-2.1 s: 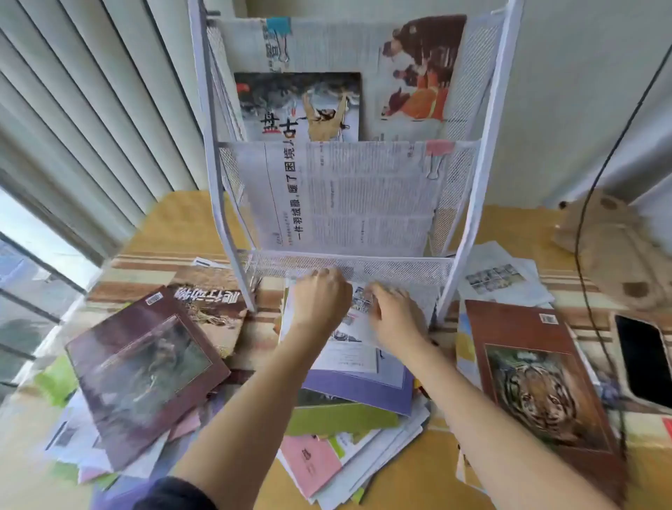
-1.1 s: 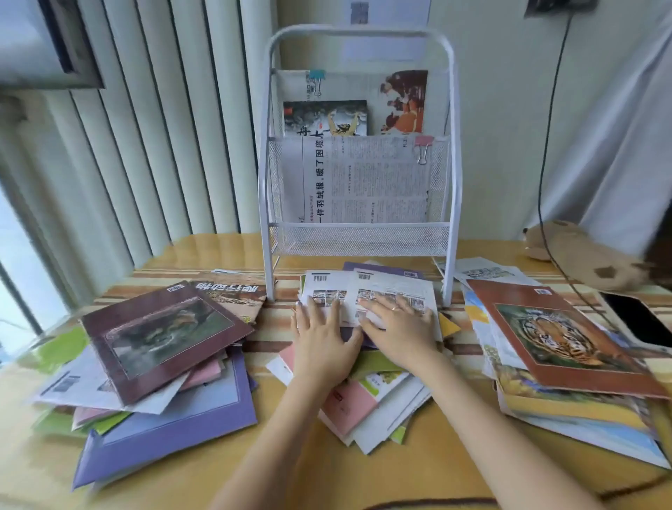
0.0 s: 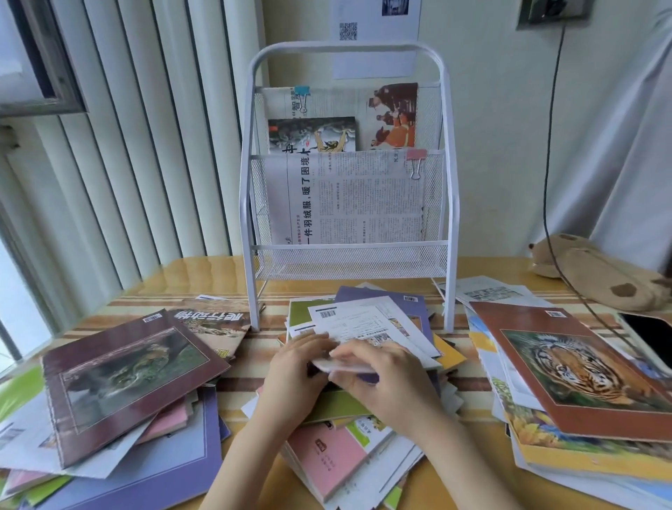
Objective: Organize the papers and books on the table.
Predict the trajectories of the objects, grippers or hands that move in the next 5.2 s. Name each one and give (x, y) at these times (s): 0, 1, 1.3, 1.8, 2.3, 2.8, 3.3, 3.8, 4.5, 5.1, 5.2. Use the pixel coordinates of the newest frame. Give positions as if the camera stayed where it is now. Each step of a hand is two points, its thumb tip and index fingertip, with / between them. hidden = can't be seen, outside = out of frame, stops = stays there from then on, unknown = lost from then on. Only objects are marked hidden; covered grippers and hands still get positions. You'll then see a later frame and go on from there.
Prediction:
monkey and moon picture booklet: (376, 334) (373, 342) (376, 342) (323, 317) (270, 322) (265, 350) (264, 358) (260, 350) (274, 349) (188, 475) (188, 475)
mountain and stream picture booklet: (341, 324) (326, 317) (327, 319) (344, 264) hidden hidden hidden hidden hidden hidden hidden
purple book with camel cover: (399, 310) (399, 310) (399, 310) (399, 310) (372, 333) (375, 329) (388, 331) (389, 331) (388, 307) (341, 338) (340, 325)
green animal book: (336, 400) (336, 400) (336, 400) (336, 400) (336, 400) (332, 365) (353, 368) (340, 358) (372, 310) (299, 283) (287, 278)
left hand: (325, 364)/(339, 339) (355, 385)/(350, 331) (343, 376)/(344, 335) (294, 304)/(290, 332) (260, 320)/(248, 319) (232, 352)/(205, 333) (229, 359)/(227, 333) (229, 355)/(230, 329) (242, 355)/(248, 335) (286, 372)/(291, 301) (326, 363)/(328, 308)
right hand: (330, 365)/(326, 355) (409, 323)/(404, 310) (416, 336)/(404, 328) (389, 309)/(384, 314) (349, 376)/(355, 330) (364, 371)/(357, 348) (416, 379)/(398, 365) (349, 389)/(379, 329) (410, 316)/(396, 306) (358, 329)/(340, 326) (338, 320)/(322, 315)

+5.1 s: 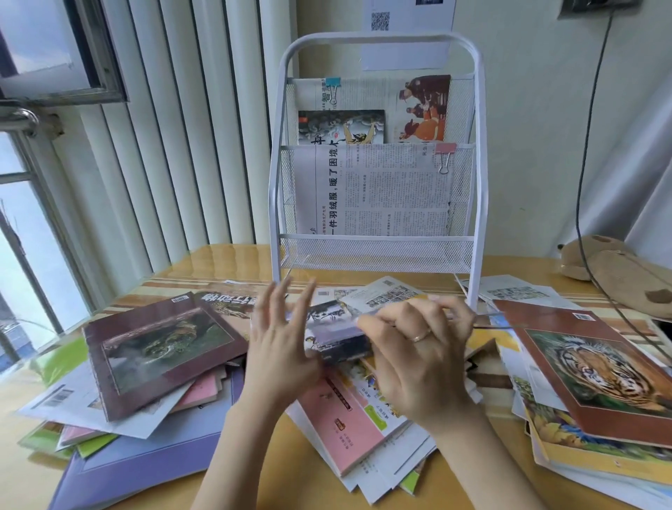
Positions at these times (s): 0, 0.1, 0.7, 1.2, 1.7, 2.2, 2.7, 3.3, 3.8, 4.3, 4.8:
purple book with camel cover: (368, 324) (364, 309) (308, 301) (330, 342) (332, 349) (334, 344) (376, 202) (387, 193) hidden hidden hidden
green animal book: (320, 270) (306, 265) (224, 232) (259, 293) (252, 302) (274, 246) (311, 153) (278, 224) (262, 295) (255, 305) (290, 263)
maroon reptile book: (163, 350) (163, 350) (163, 350) (141, 354) (156, 341) (213, 289) (326, 329) (357, 319) (349, 353) (347, 357) (352, 360)
second maroon reptile book: (231, 305) (231, 305) (231, 305) (231, 305) (231, 305) (231, 305) (231, 305) (231, 305) (206, 319) (200, 310) (104, 272)
left hand: (308, 356)/(315, 289) (348, 350)/(353, 297) (271, 288)/(265, 286) (239, 323)/(190, 303) (199, 333)/(198, 308) (241, 234)/(181, 258) (335, 197)/(297, 198) (317, 276)/(280, 266) (213, 326)/(164, 332) (192, 312)/(178, 309) (201, 247)/(205, 219)
right hand: (383, 317)/(366, 313) (364, 308)/(350, 302) (350, 309)/(367, 283) (360, 320)/(372, 308) (362, 322)/(368, 311) (371, 312)/(370, 313) (385, 298)/(367, 278) (389, 287)/(391, 278) (363, 323)/(387, 302) (356, 329)/(373, 303) (358, 328)/(376, 302)

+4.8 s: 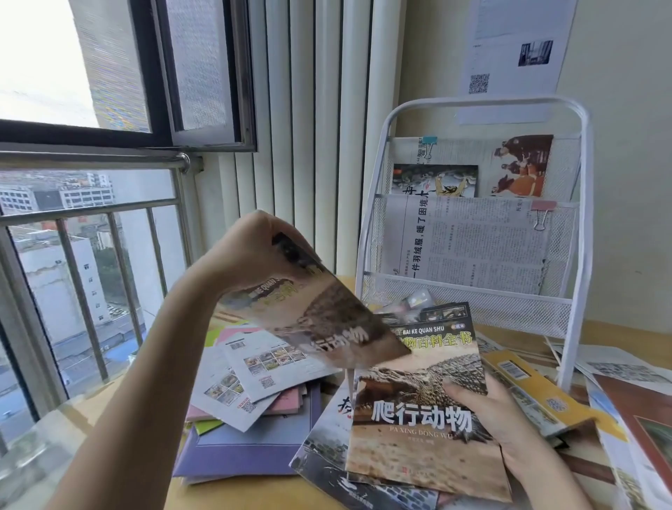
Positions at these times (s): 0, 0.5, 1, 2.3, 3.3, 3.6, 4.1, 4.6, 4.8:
purple book with camel cover: hidden (448, 289) (461, 280) (439, 334) (415, 337) hidden hidden hidden hidden
green animal book: (384, 306) (419, 273) hidden hidden hidden hidden hidden hidden hidden
maroon reptile book: (428, 405) (429, 415) (480, 413) (442, 353) hidden hidden hidden hidden hidden
second maroon reptile book: (315, 310) (406, 310) (426, 370) (487, 439) (468, 477) (454, 470) (434, 483) outside outside
book with lion and tiger covers: (640, 431) (640, 431) (640, 431) outside (499, 355) (475, 319) (455, 377) (453, 423) (453, 419)
left hand: (314, 281)/(320, 258) (396, 261)/(409, 234) (423, 301)/(423, 277) (434, 383)/(415, 373) (431, 375)/(436, 371) (429, 393)/(433, 371) (414, 384)/(425, 380) (424, 382)/(413, 351) (420, 381)/(393, 331)
right hand: (436, 374)/(454, 351) (450, 358)/(457, 343) (473, 350)/(456, 326) (582, 389)/(604, 363) (510, 349)/(492, 342) (407, 330)/(404, 335) (394, 374)/(397, 348) (453, 400)/(447, 372) (478, 402)/(491, 381)

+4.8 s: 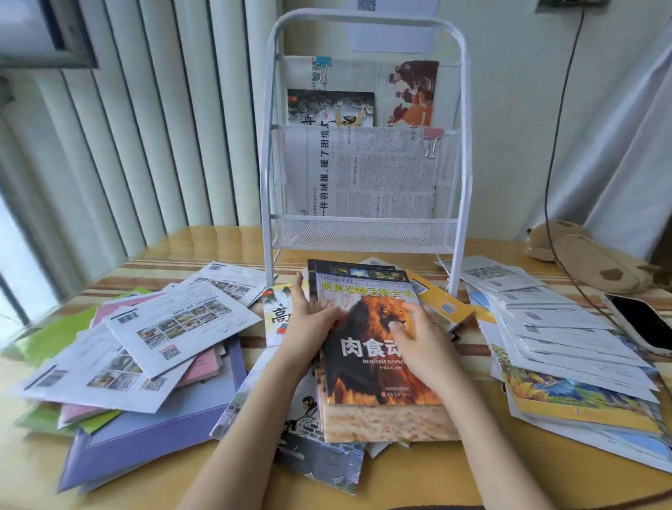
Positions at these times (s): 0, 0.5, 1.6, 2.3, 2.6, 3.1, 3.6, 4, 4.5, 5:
second maroon reptile book: (383, 421) (385, 423) (379, 436) (380, 437) (381, 435) (386, 438) (551, 463) (578, 452) stops
book with lion and tiger covers: (376, 339) (372, 331) (376, 351) (376, 350) (376, 351) (381, 348) (536, 373) (540, 367) stops
bunch of booklets with wave cover: (556, 331) (556, 331) (570, 328) (588, 329) (553, 298) (539, 288) (645, 257) (594, 301) (608, 257) (489, 275)
left hand: (341, 313)/(309, 271) (346, 306)/(301, 271) (359, 316)/(347, 303) (360, 315)/(345, 304) (361, 315)/(345, 303) (366, 310)/(349, 296) (511, 329)/(483, 318) (532, 314)/(567, 230) (516, 264)/(493, 276) (443, 298)/(430, 290)
right hand: (392, 319)/(401, 300) (402, 302)/(426, 283) (468, 300)/(484, 277) (539, 334)/(535, 318) (554, 304)/(543, 289) (555, 310)/(538, 300) outside (577, 302)/(554, 283) (641, 289)/outside (487, 296)/(494, 297)

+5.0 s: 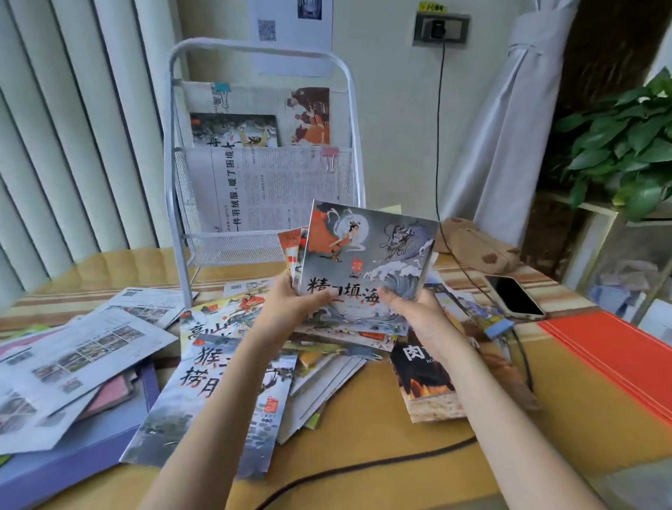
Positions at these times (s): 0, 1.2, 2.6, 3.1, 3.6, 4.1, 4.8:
monkey and moon picture booklet: (210, 405) (182, 424) (201, 398) hidden hidden hidden hidden
bunch of booklets with wave cover: (362, 271) (334, 311) (273, 339) (263, 353) (253, 366) (228, 345) (206, 314)
booklets with snail maiden cover: (84, 355) (84, 355) (84, 355) (72, 370) (173, 261) (301, 329) (250, 358)
left hand: (337, 294)/(328, 290) (227, 406)/(175, 319) (239, 330)/(232, 309) unknown
right hand: (369, 288)/(381, 289) (343, 306)/(357, 306) (202, 332)/(201, 285) (16, 429)/(51, 385) (221, 275)/(218, 265) (313, 289)/(290, 253) (310, 289)/(303, 271)

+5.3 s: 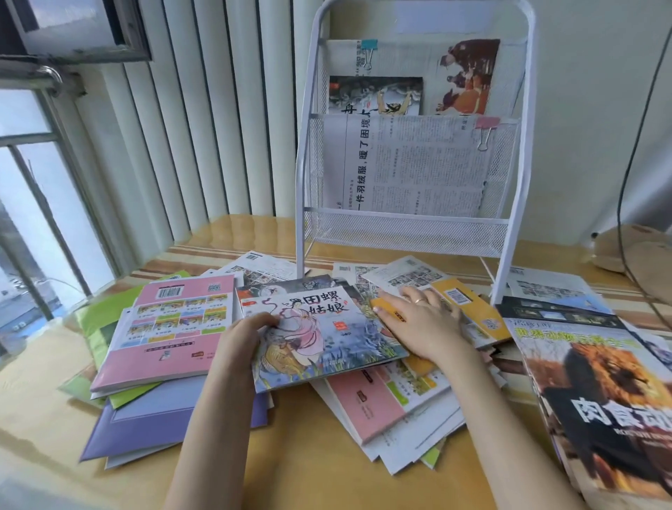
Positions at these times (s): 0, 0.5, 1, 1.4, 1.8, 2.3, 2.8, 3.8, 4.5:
bunch of booklets with wave cover: (294, 286) (291, 287) (288, 288) (242, 290) (188, 293) (207, 299) (202, 300) hidden hidden
booklets with snail maiden cover: (320, 336) (306, 334) (319, 336) (295, 317) (206, 361) (217, 369) (220, 368) (260, 384) (260, 384)
yellow workbook: (452, 321) (471, 378) stops
white-backed picture booklet: (404, 277) (412, 280) (418, 283) (408, 298) (414, 296) (384, 302) (398, 299) (271, 322) (302, 326)
white-backed booklet with QR code: (420, 436) (420, 436) (420, 436) (420, 436) (349, 389) (345, 397) (347, 382) (359, 405) (359, 405)
left hand: (282, 321)/(285, 324) (268, 317)/(267, 319) (283, 321)/(279, 323) (263, 306)/(257, 308) (172, 335)/(174, 328) (188, 346)/(184, 339) (188, 346)/(183, 338) (241, 346)/(237, 347) (237, 349)/(230, 342)
right hand: (377, 304)/(379, 287) (376, 316)/(385, 294) (371, 299)/(400, 293) (377, 324)/(391, 304) (314, 360)/(371, 304) (348, 350)/(362, 315) (383, 335)/(383, 302) (283, 364)/(288, 349) (346, 373)/(329, 333)

